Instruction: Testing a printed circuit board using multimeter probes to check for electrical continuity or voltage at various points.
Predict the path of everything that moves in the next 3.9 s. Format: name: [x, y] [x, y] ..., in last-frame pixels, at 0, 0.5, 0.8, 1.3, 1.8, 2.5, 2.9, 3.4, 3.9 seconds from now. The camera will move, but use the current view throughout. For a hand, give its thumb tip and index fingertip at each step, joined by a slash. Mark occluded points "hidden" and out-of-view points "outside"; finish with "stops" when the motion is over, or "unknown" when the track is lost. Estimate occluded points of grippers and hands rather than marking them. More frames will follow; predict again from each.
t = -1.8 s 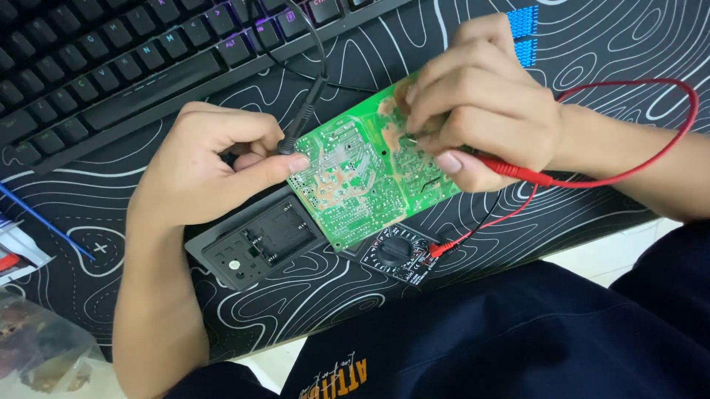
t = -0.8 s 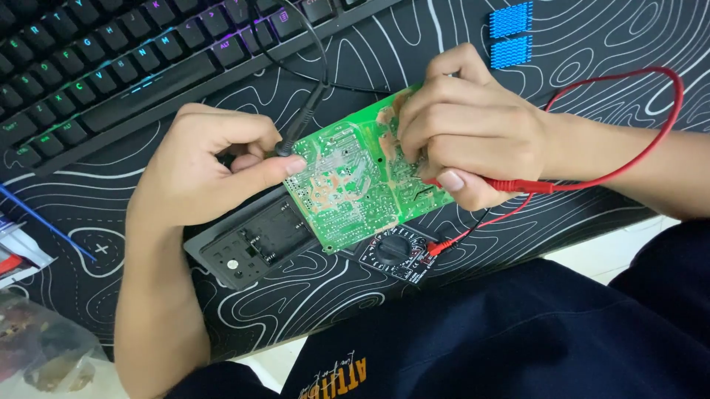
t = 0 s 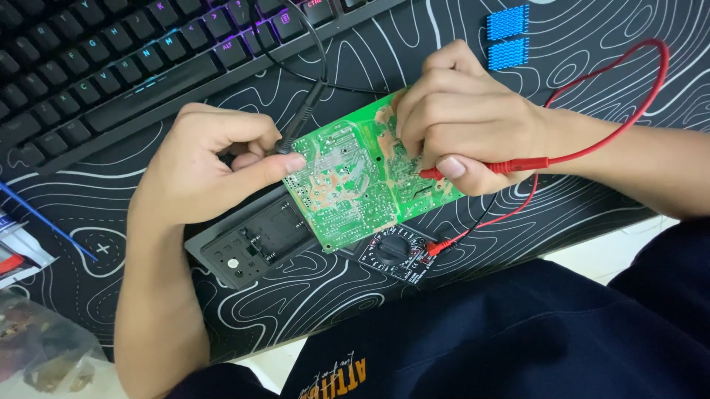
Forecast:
green printed circuit board: [375, 168] [375, 168] [375, 168] [379, 170] [369, 179] [355, 185] [363, 188] [370, 178] [359, 191]
red multimeter probe: [484, 168] [485, 170] [470, 171] [460, 202] [393, 206] [370, 211] [388, 202] [406, 186] [408, 198]
black multimeter probe: [301, 117] [301, 118] [302, 118] [305, 120] [320, 101] [336, 90] [322, 105] [324, 96] [269, 97]
left hand: [302, 159]/[240, 176] [302, 159]/[239, 176] [303, 160]/[239, 176] [305, 160]/[236, 174] [313, 152]/[241, 170] [324, 144]/[263, 167] [317, 154]/[244, 168] [299, 151]/[286, 172] [237, 121]/[232, 137]
right hand: [446, 163]/[435, 165] [444, 164]/[437, 166] [429, 174]/[428, 165] [404, 199]/[414, 184] [340, 196]/[358, 178] [318, 191]/[350, 179] [331, 173]/[362, 173] [352, 176]/[362, 166] [348, 180]/[365, 163]

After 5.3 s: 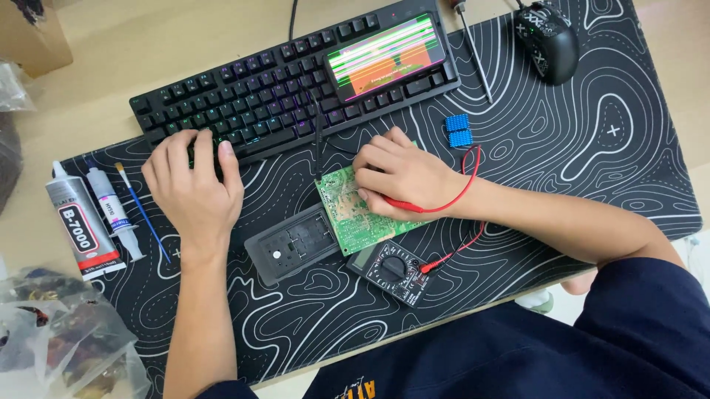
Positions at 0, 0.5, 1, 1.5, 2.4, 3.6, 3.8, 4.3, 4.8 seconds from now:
red multimeter probe: [390, 201] [391, 201] [391, 201] [389, 200] [389, 199] [398, 207] [397, 198] [402, 196] [404, 194]
black multimeter probe: [318, 146] [318, 146] [318, 146] [287, 159] [323, 142] [329, 151] stops
left hand: [227, 145]/[210, 132] [232, 148]/[221, 137] [312, 173]/[309, 182] [323, 179]/[322, 193] [324, 179]/[325, 189] [324, 182]/[323, 193] stops
right hand: [359, 191]/[365, 190] [360, 191]/[364, 189] [359, 191]/[366, 190] [359, 193]/[367, 191] [359, 192]/[367, 192] [365, 202]/[378, 202] [362, 194]/[376, 191] stops

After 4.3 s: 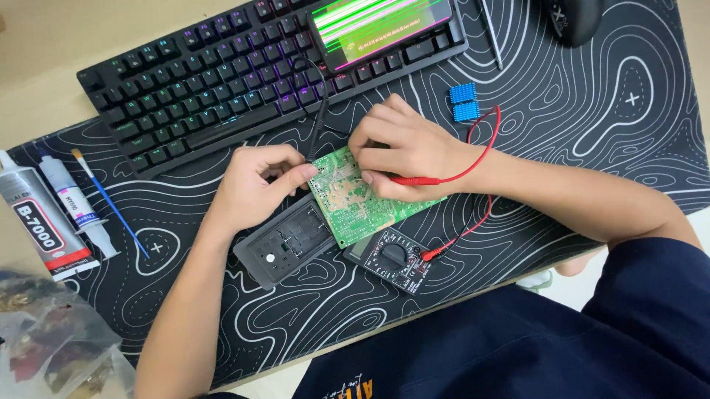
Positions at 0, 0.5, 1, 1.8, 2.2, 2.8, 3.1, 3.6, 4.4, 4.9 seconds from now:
red multimeter probe: [403, 181] [404, 178] [411, 187] [427, 204] [429, 203] [431, 202] [432, 201] [434, 200] [433, 183] [433, 166]
right hand: [360, 174]/[372, 175] [364, 169]/[373, 172] [373, 182]/[381, 186] [388, 201]/[393, 206] [390, 198]/[399, 205] [394, 199]/[403, 207] [393, 196]/[403, 205] [395, 196]/[403, 204] [395, 176]/[403, 186] [391, 163]/[402, 177]

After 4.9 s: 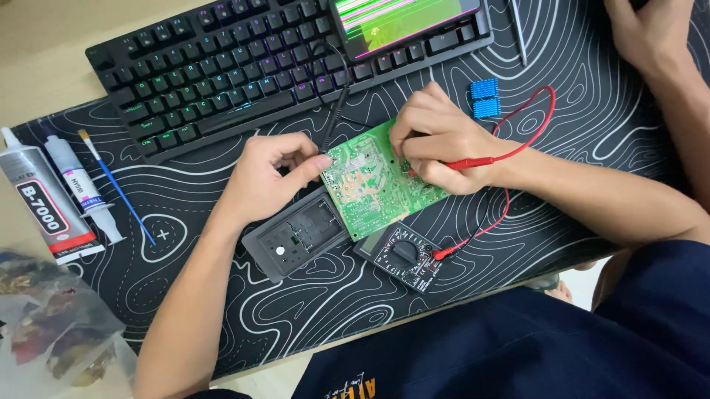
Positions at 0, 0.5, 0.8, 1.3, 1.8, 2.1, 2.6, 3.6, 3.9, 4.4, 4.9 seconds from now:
red multimeter probe: [453, 165] [451, 167] [450, 167] [450, 168] [449, 169] [449, 176] [450, 184] [445, 178] stops
right hand: [410, 160]/[419, 174] [410, 162]/[418, 176] [409, 161]/[418, 175] [408, 163]/[416, 176] [408, 163]/[416, 175] [408, 165]/[413, 175] [410, 176]/[414, 183] [402, 167]/[407, 173] stops

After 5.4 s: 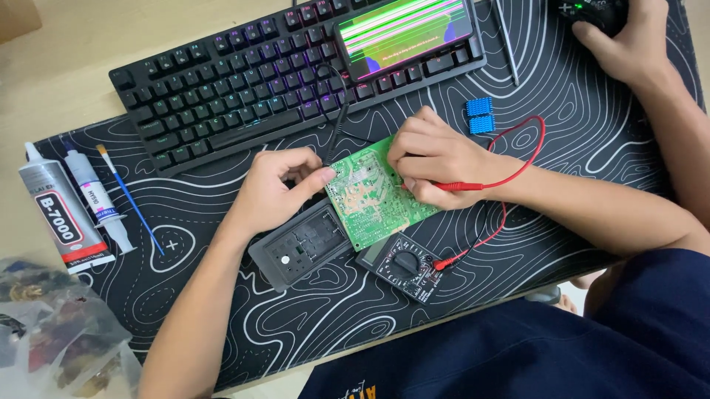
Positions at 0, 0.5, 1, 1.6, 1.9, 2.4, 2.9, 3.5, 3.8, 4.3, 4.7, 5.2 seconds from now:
green printed circuit board: [385, 188] [384, 189] [384, 190] [383, 190] [383, 189] [380, 195] [374, 199] [387, 180] [385, 173] [398, 170] stops
red multimeter probe: [444, 186] [445, 187] [444, 186] [442, 185] [439, 180] [432, 182] [442, 195] [451, 172] [446, 163] [451, 161] [451, 160] [455, 154]
black multimeter probe: [336, 133] [334, 130] [313, 130] [342, 139] [327, 135] [336, 137] [316, 140] [330, 105] [313, 102] [329, 100] stops
left hand: [330, 171]/[327, 183] [328, 166]/[327, 186] [318, 161]/[322, 188] [332, 171]/[324, 189] [323, 165]/[322, 189] [326, 170]/[318, 191] [336, 179]/[306, 197] [334, 153]/[326, 171] [332, 145]/[333, 165] [345, 142]/[342, 174] [340, 140]/[333, 175] [340, 142]/[334, 173]
right hand: [404, 176]/[411, 185] [405, 178]/[412, 186] [404, 177]/[409, 184] [402, 171]/[412, 180] [401, 172]/[399, 164] [393, 177]/[362, 156] [194, 188]/[146, 184] [158, 147]/[147, 118] [197, 118]/[165, 98] [358, 156]/[334, 133] [413, 150]/[382, 136] [422, 141]/[386, 129]

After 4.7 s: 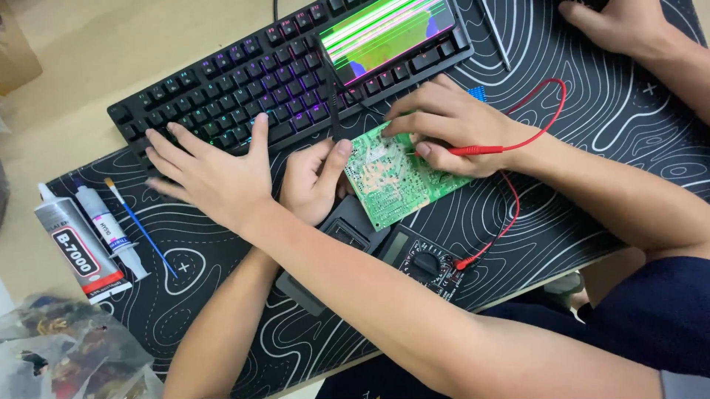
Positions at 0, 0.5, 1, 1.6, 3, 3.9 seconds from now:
red multimeter probe: [459, 151] [463, 144] [519, 118] [481, 89] [470, 100] [468, 102]
left hand: [345, 143]/[341, 179] [345, 146]/[343, 177] [346, 148]/[336, 179] [344, 147]/[334, 177] [345, 147]/[333, 179] [312, 137]/[283, 162]
right hand: [419, 145]/[386, 134] [428, 135]/[390, 127] [456, 111]/[464, 106] [453, 92]/[437, 96] [436, 101]/[422, 107] [435, 103]/[422, 107]

